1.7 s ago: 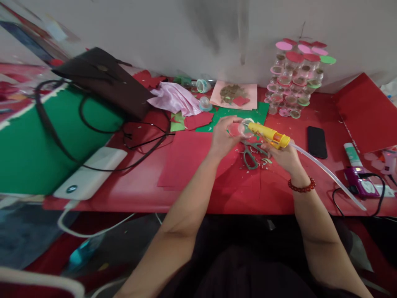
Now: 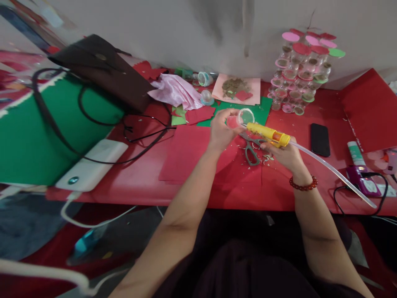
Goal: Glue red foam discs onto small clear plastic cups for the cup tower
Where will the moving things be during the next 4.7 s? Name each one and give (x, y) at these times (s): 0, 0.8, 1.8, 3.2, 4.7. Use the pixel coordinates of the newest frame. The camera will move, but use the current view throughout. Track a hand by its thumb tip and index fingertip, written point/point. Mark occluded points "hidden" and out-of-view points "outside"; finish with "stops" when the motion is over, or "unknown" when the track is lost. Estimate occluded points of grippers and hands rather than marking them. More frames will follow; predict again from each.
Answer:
yellow hot glue gun: (270, 135) (270, 135) (273, 133) (278, 129) (278, 130)
left hand: (245, 125)/(240, 114) (242, 122)/(236, 111) (241, 118)/(233, 108) (245, 121)/(236, 110) (244, 120)/(236, 109)
right hand: (258, 143)/(259, 138) (258, 143)/(258, 136) (261, 140)/(260, 132) (264, 135)/(268, 137) (265, 136)/(267, 138)

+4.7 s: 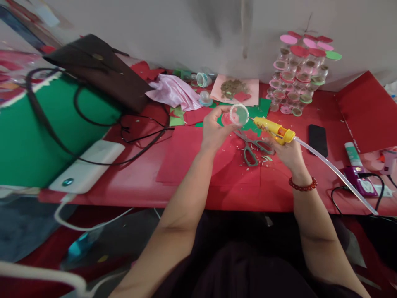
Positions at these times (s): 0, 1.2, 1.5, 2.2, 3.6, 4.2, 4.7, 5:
clear plastic cup with red disc base: (235, 117) (235, 118) (237, 119) (240, 119) (242, 121) (240, 118) (214, 102) (204, 98)
yellow hot glue gun: (276, 131) (266, 136) (266, 136) (279, 128) (283, 128) (283, 128) (279, 133) (277, 138)
left hand: (243, 121)/(235, 110) (240, 122)/(234, 112) (242, 122)/(237, 115) (247, 124)/(238, 112) (247, 127)/(241, 114) (246, 124)/(238, 112) (218, 105)/(215, 98) (211, 99)/(212, 96)
right hand: (263, 137)/(266, 139) (256, 143)/(256, 134) (255, 143)/(255, 134) (265, 135)/(265, 138) (266, 135)/(266, 137) (266, 135)/(267, 138) (279, 138)/(283, 136) (291, 142)/(286, 134)

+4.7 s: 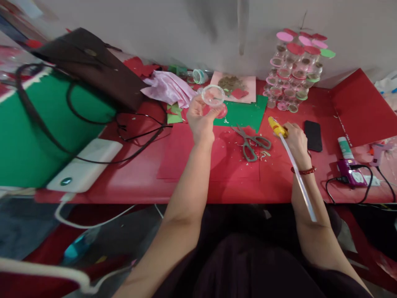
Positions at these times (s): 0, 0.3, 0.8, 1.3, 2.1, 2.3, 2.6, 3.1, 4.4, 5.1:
clear plastic cup with red disc base: (212, 99) (202, 94) (187, 93) (197, 94) (230, 116) (230, 116) (231, 117) (236, 117) (255, 124) (242, 117)
yellow hot glue gun: (277, 127) (274, 133) (301, 138) stops
small red foam square: (249, 132) (249, 132) (249, 132) (248, 122) (240, 105) (241, 108) (241, 110) (234, 101) (257, 111) (256, 117)
left hand: (217, 100)/(213, 94) (210, 95)/(210, 92) (196, 93)/(189, 91) (208, 93)/(198, 93) (241, 120)/(234, 107) (241, 122)/(236, 106) (242, 121)/(236, 107) (236, 111)/(234, 100) (259, 144)/(254, 109) (234, 114)/(237, 114)
right hand: (276, 133)/(280, 132) (287, 137)/(283, 130) (255, 125)/(248, 124) (257, 111)/(251, 111) (254, 103)/(257, 106) (254, 106)/(255, 107) (258, 104)/(253, 102) (273, 112)/(269, 110) (254, 138)/(258, 110) (272, 122)/(271, 128)

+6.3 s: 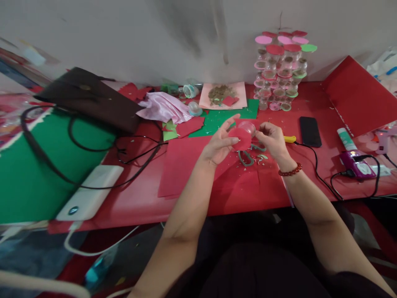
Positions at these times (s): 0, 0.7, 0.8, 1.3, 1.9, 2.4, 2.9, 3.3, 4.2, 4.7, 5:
clear plastic cup with red disc base: (243, 135) (245, 139) (245, 139) (247, 142) (250, 138) (248, 137) (249, 138) (247, 134) (246, 141) (247, 138) (248, 142)
left hand: (241, 140)/(241, 115) (245, 145)/(243, 115) (245, 145)/(243, 115) (249, 153)/(248, 118) (250, 149)/(241, 110) (247, 146)/(238, 108) (247, 148)/(238, 108) (243, 145)/(231, 106) (245, 150)/(239, 107) (246, 149)/(237, 107) (247, 153)/(241, 110)

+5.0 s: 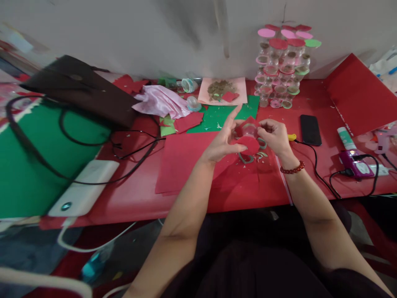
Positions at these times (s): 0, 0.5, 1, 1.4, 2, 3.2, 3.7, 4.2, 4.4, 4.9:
clear plastic cup with red disc base: (249, 139) (249, 137) (245, 136) (246, 131) (249, 130) (248, 148) (245, 153) (248, 141) (245, 144) (246, 153)
small red foam square: (249, 124) (249, 125) (245, 123) (249, 119) (249, 120) (247, 135) (245, 135) (246, 129) (245, 130) (246, 134)
left hand: (247, 150)/(243, 106) (246, 144)/(237, 103) (243, 142)/(231, 99) (245, 139)/(235, 103) (245, 127)/(243, 130) (242, 135)/(243, 138) (243, 141)/(247, 142) (229, 132)/(233, 125) (234, 126)/(233, 127) (244, 135)/(246, 135)
right hand: (258, 131)/(258, 132) (258, 129)/(262, 133) (255, 134)/(258, 136) (258, 129)/(260, 133) (255, 126)/(259, 128) (252, 139)/(253, 141) (250, 141)/(253, 145) (254, 131)/(256, 136) (253, 131)/(255, 136) (251, 137)/(251, 140)

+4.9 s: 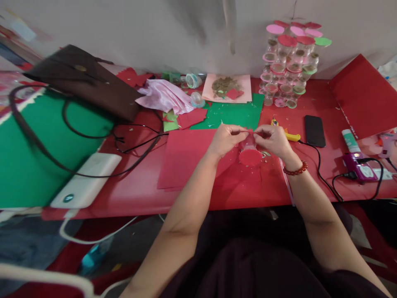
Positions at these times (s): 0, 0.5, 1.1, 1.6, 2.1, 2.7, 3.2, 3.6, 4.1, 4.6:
clear plastic cup with red disc base: (250, 151) (251, 139) (252, 130) (247, 127) (249, 131) (250, 125) (254, 119) (252, 131) (252, 143) (250, 149)
small red foam square: (250, 132) (251, 126) (251, 120) (252, 118) (251, 120) (250, 121) (249, 125) (251, 120) (251, 129) (249, 133)
left hand: (248, 133)/(250, 134) (244, 125)/(245, 126) (250, 130)/(245, 123) (254, 133)/(246, 125) (253, 133)/(245, 129) (248, 126)/(245, 129) (248, 124)/(243, 130) (249, 125)/(246, 128) (248, 131)/(246, 135) (249, 135)/(241, 142)
right hand: (255, 136)/(256, 139) (257, 132)/(261, 135) (255, 128)/(258, 130) (251, 132)/(255, 127) (245, 135)/(255, 128) (251, 131)/(254, 130) (255, 125)/(258, 133) (256, 126)/(261, 136) (255, 136)/(258, 141) (255, 139)/(258, 144)

